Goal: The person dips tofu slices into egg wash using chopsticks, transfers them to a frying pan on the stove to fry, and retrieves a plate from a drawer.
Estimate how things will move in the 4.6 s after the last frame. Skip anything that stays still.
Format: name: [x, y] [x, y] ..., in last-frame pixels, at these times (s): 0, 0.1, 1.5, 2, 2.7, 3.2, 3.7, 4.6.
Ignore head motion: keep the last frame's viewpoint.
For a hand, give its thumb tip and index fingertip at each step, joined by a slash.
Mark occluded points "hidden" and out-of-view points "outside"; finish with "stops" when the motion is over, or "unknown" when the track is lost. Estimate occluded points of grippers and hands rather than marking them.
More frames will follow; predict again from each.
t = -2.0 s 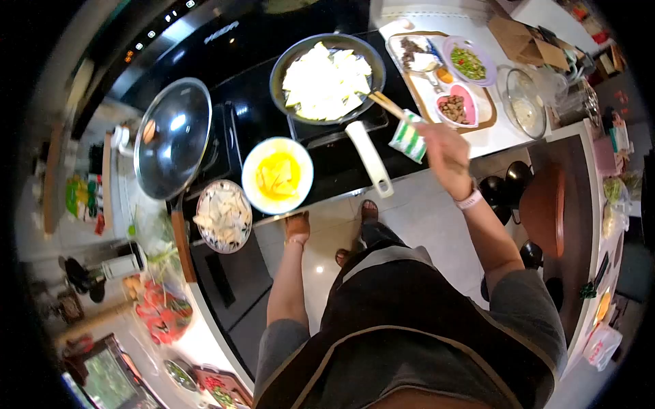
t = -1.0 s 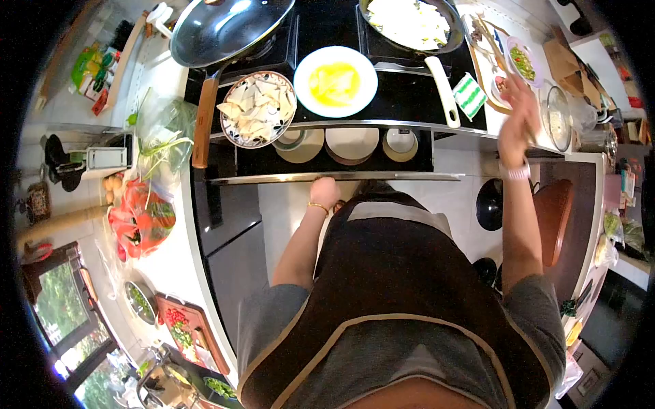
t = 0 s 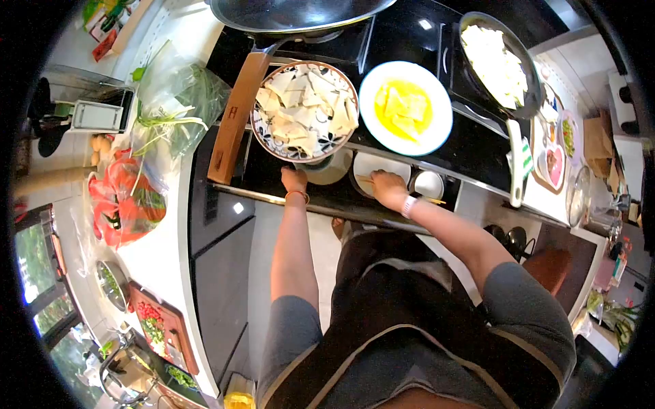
pair of wooden chopsticks: [401, 190] [390, 175] [425, 207] hidden hidden [444, 223] [477, 273] [228, 369]
large plain white bowl: [377, 170] [377, 170] [375, 179] [378, 180] [383, 185] [398, 190] [391, 254] [261, 398]
left hand: [299, 165]/[291, 167] [298, 163]/[291, 163] [283, 145]/[297, 139] [289, 144]/[299, 141] [302, 150]/[305, 146] [316, 173]/[310, 168] [328, 319]/[341, 271] outside
right hand: [374, 182]/[374, 181] [374, 168]/[376, 165] [401, 170]/[401, 174] [357, 153]/[365, 152] [411, 172]/[411, 169] [420, 194]/[424, 198] [452, 266]/[447, 267] [227, 375]/[230, 367]

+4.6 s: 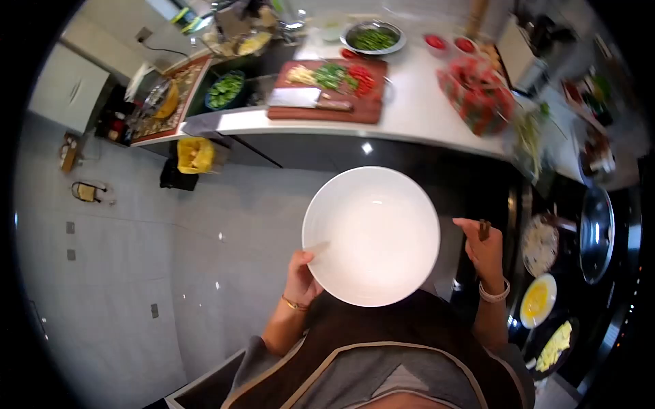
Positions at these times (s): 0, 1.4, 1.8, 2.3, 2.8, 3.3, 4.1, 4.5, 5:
pair of wooden chopsticks: [483, 231] [304, 4] [350, 119] [365, 372] outside outside outside [549, 386] [562, 359]
large plain white bowl: [370, 236] [234, 77] [249, 74] [263, 104] [475, 335] [482, 387] [501, 391] stops
green and white striped cloth: [497, 385] [497, 385] [497, 385] [497, 385] [497, 385] [503, 381] outside stops
left hand: [308, 254]/[333, 238] [224, 87]/[230, 82] [243, 72]/[245, 72] [277, 103]/[283, 97] [476, 309]/[470, 308] [480, 370]/[479, 366] [493, 382]/[489, 377] [480, 360]/[478, 354] [439, 312]/[434, 307]
right hand: [465, 223]/[457, 222] [297, 6]/[305, 7] [345, 112]/[351, 113] [371, 361]/[358, 356] outside [502, 388]/[495, 389] outside [555, 381]/[554, 377] [564, 361]/[561, 358]

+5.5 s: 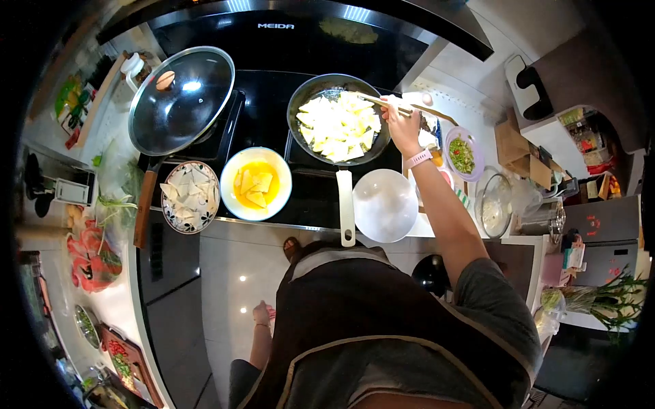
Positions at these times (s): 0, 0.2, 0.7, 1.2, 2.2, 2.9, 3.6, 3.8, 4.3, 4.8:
pair of wooden chopsticks: [385, 103] [375, 106] [364, 103] [368, 102] [369, 96] [380, 94] [366, 129] [390, 143] [374, 152] [392, 141]
left hand: [263, 297]/[271, 305] [267, 304]/[274, 310] [274, 296]/[278, 300] [280, 305]/[281, 308] [278, 306]/[279, 310] [282, 310]/[281, 313] [267, 302]/[266, 307] [271, 254]/[274, 256] [318, 226]/[328, 225] [297, 243]/[304, 242]
right hand: [387, 101]/[382, 101] [379, 103]/[371, 103] [367, 100]/[362, 102] [370, 98]/[366, 101] [385, 87]/[374, 96] [398, 83]/[388, 89] [372, 122]/[366, 126] [395, 136]/[386, 140] [387, 143]/[378, 148] [398, 134]/[390, 139]

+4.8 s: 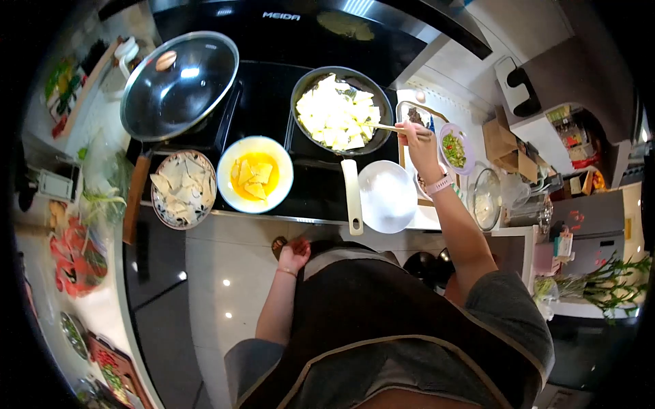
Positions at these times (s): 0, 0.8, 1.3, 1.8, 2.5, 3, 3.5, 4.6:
pair of wooden chopsticks: [399, 130] [384, 117] [398, 149] [410, 129] [404, 118] [375, 154] [263, 185] [271, 141]
left hand: [293, 239]/[300, 238] [231, 308]/[234, 311] [257, 291]/[261, 295] [266, 287]/[270, 290] [244, 283]/[245, 285] [235, 292]/[239, 296] [231, 287]/[234, 288] [231, 292]/[235, 293]
right hand: [406, 123]/[397, 129] [390, 114]/[384, 114] [402, 145]/[399, 147] [406, 120]/[402, 123] [405, 116]/[401, 113] [382, 156]/[374, 149] [267, 189]/[264, 186] [274, 143]/[275, 145]

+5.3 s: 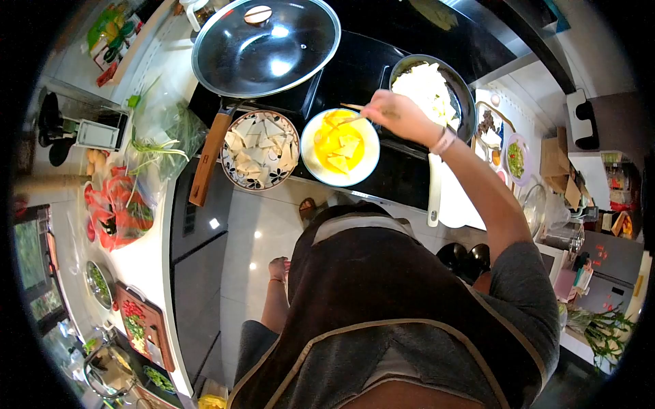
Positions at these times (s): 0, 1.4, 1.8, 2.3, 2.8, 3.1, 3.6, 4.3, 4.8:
pair of wooden chopsticks: [368, 112] [367, 150] [355, 153] [355, 171] [354, 180] [380, 164] [478, 145] [494, 129] [487, 106]
egg-coated tofu slice: hidden hidden hidden [310, 163] [313, 162] [333, 146] [430, 97] [472, 114] [462, 94]
right hand: [367, 116]/[368, 115] [390, 136]/[375, 146] [378, 143]/[361, 150] [370, 165]/[359, 170] [362, 183]/[359, 181] [398, 162]/[387, 161] [502, 157]/[487, 150] [498, 134]/[498, 136] [490, 107]/[488, 109]

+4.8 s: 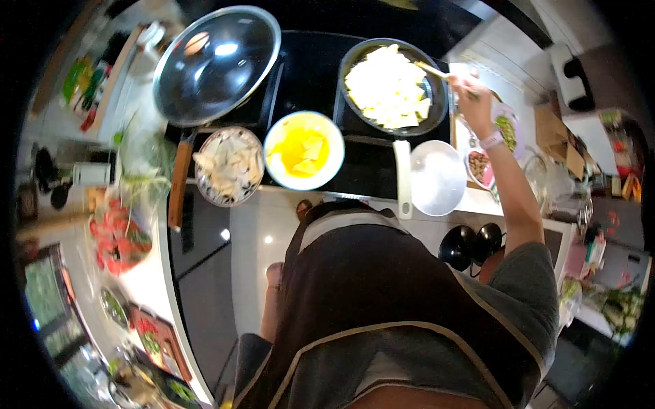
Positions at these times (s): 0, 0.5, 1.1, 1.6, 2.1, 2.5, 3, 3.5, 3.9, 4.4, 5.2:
pair of wooden chopsticks: [448, 79] [331, 166] [338, 171] [330, 176] [329, 181] [335, 169] [324, 165] [317, 169] [374, 155] [465, 104] [461, 107]
egg-coated tofu slice: hidden [293, 174] [288, 185] [284, 184] [284, 184] [288, 182] [279, 170] [276, 168] [318, 147] [438, 86] [432, 88]
right hand: [451, 79]/[450, 82] [338, 162]/[336, 165] [350, 151]/[341, 166] [342, 172]/[338, 174] [338, 173]/[333, 177] [346, 156]/[339, 162] [334, 158]/[328, 161] [324, 173]/[324, 169] [382, 159]/[374, 154] [472, 103]/[466, 102] [473, 107]/[465, 106]

